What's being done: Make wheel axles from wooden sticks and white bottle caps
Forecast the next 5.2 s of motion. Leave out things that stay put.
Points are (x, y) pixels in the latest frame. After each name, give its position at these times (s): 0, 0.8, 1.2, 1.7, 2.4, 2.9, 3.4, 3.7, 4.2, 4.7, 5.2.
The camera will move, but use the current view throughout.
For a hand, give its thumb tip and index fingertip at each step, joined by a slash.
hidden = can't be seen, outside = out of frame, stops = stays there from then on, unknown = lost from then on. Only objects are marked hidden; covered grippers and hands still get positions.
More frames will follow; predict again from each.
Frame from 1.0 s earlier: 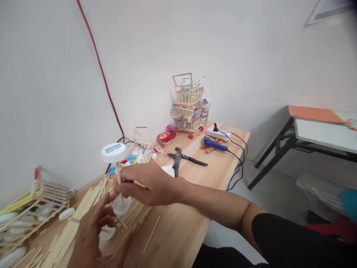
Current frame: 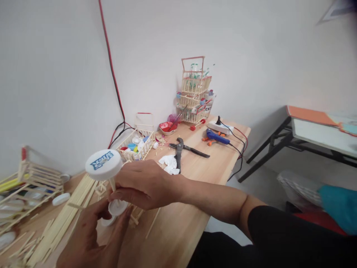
wooden stick axle with two white bottle caps: (113, 186) (103, 185) (101, 184) (100, 184) (97, 185) (96, 187) (95, 187) (94, 188) (91, 189) (93, 188) (94, 187)
right hand: (105, 195)/(114, 197) (101, 198)/(109, 198) (102, 197)/(106, 198) (101, 198)/(103, 198) (101, 199)/(102, 199) (102, 198)/(102, 197) (102, 199)/(102, 198) (103, 202)/(101, 197) (102, 203)/(103, 198) (103, 202)/(99, 198) (105, 199)/(100, 199)

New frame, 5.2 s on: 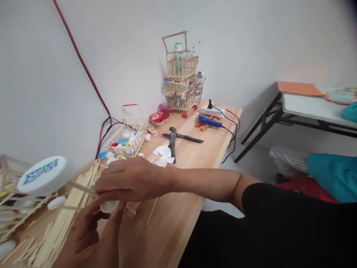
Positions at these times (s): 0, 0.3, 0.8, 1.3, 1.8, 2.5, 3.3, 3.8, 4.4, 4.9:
wooden stick axle with two white bottle caps: (82, 188) (82, 189) (83, 191) (83, 190) (82, 190) (88, 184) (85, 182) (87, 177) (87, 180) (87, 180)

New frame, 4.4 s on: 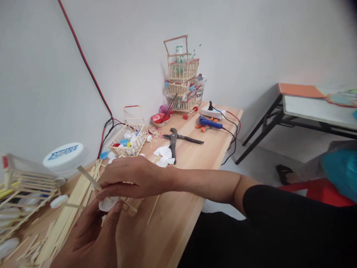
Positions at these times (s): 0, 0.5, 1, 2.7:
wooden stick axle with two white bottle caps: (90, 179) (89, 178) (94, 172) (94, 175)
right hand: (93, 198)/(96, 197) (94, 198)/(97, 197) (97, 188)/(108, 194) (96, 189)/(106, 197)

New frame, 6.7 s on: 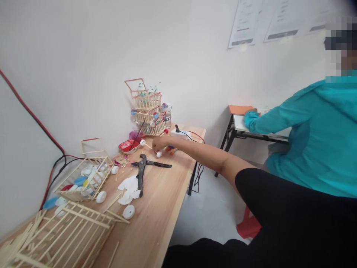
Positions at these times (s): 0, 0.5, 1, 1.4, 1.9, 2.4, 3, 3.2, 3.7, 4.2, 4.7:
wooden stick axle with two white bottle caps: hidden (98, 176) (11, 247) (20, 247) (26, 243) (32, 235) (51, 220) (52, 217) (52, 221) (45, 229) (54, 240)

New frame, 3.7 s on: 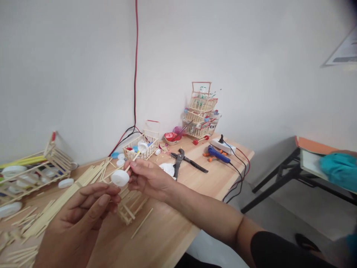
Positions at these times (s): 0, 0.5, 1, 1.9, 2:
wooden stick axle with two white bottle caps: (133, 162) (133, 163) (132, 174) (133, 178) (132, 178)
right hand: (121, 161)/(126, 169) (119, 174)/(115, 180) (122, 180)/(117, 192) (118, 187)/(115, 194) (119, 186)/(115, 195)

